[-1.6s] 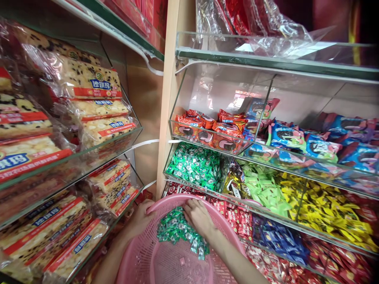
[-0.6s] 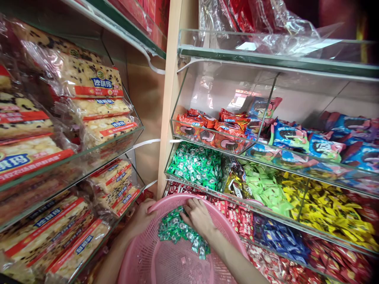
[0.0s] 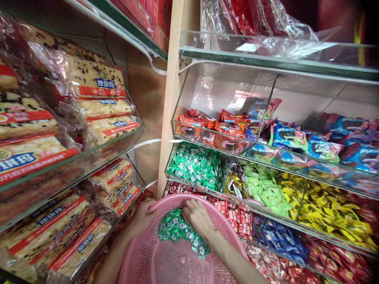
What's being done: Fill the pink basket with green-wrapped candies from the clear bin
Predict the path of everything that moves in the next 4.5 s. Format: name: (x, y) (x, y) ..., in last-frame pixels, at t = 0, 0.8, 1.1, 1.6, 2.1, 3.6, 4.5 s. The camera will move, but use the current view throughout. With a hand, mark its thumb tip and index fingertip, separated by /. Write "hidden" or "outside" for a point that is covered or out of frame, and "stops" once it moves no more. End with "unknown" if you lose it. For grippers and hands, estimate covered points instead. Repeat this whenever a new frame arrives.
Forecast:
right hand: (183, 211)/(186, 214) (182, 210)/(184, 208) (181, 211)/(181, 207) (182, 210)/(182, 212) (182, 210)/(181, 208) (181, 213)/(178, 205) (208, 180)/(201, 180)

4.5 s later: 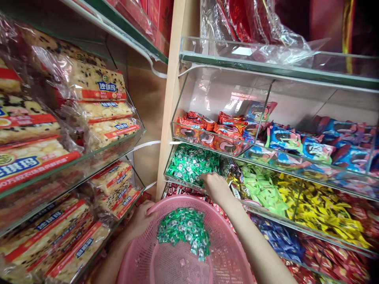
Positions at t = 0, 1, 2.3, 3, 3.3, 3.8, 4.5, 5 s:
right hand: (207, 182)/(200, 181) (182, 208)/(179, 210) (198, 179)/(198, 179) (195, 193)/(191, 190) (203, 214)/(202, 217) (204, 215)/(201, 217) (195, 219)/(195, 219) (188, 228)/(187, 232)

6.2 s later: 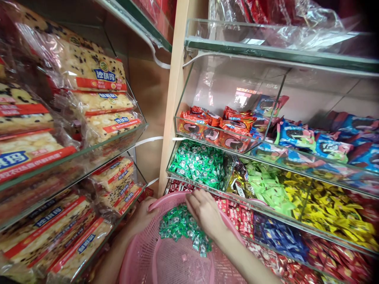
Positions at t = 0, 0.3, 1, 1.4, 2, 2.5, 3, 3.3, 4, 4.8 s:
handful of green-wrapped candies: hidden hidden (196, 234) (198, 244) (198, 239) (185, 209) (185, 209) hidden hidden hidden
right hand: (188, 199)/(189, 200) (200, 174)/(201, 179) (198, 247)/(198, 237) (199, 250)/(202, 250) (206, 252)/(206, 252) (186, 206)/(187, 207) (187, 205)/(187, 205) (182, 205)/(182, 206) (176, 210)/(177, 210) (176, 216)/(175, 213)

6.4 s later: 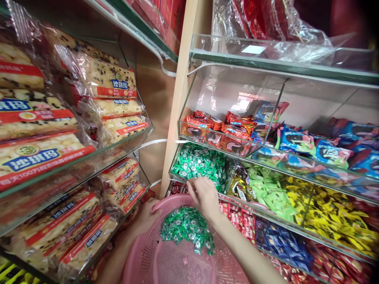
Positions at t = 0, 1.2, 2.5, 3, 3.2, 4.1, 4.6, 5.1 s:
right hand: (189, 184)/(189, 185) (193, 177)/(197, 181) (181, 222)/(177, 216) (181, 218)/(178, 213) (179, 214)/(180, 217) (174, 216)/(176, 218) (184, 180)/(189, 185) (196, 176)/(197, 181)

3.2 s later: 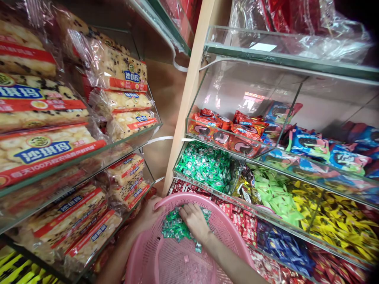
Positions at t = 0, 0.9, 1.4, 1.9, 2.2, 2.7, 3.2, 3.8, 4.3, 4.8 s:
right hand: (182, 212)/(182, 215) (176, 214)/(178, 216) (189, 179)/(193, 184) (200, 175)/(201, 180) (191, 185)/(188, 182) (188, 217)/(188, 218) (184, 214)/(185, 216) (185, 214)/(187, 216) (183, 209)/(187, 211) (178, 208)/(186, 207)

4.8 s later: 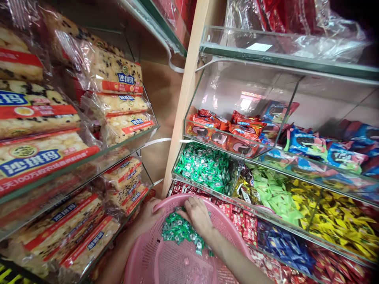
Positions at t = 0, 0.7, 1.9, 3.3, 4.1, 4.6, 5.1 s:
right hand: (177, 210)/(186, 210) (201, 177)/(204, 178) (187, 209)/(189, 212) (195, 175)/(196, 179) (193, 172)/(195, 175) (191, 202)/(191, 207) (189, 206)/(187, 209)

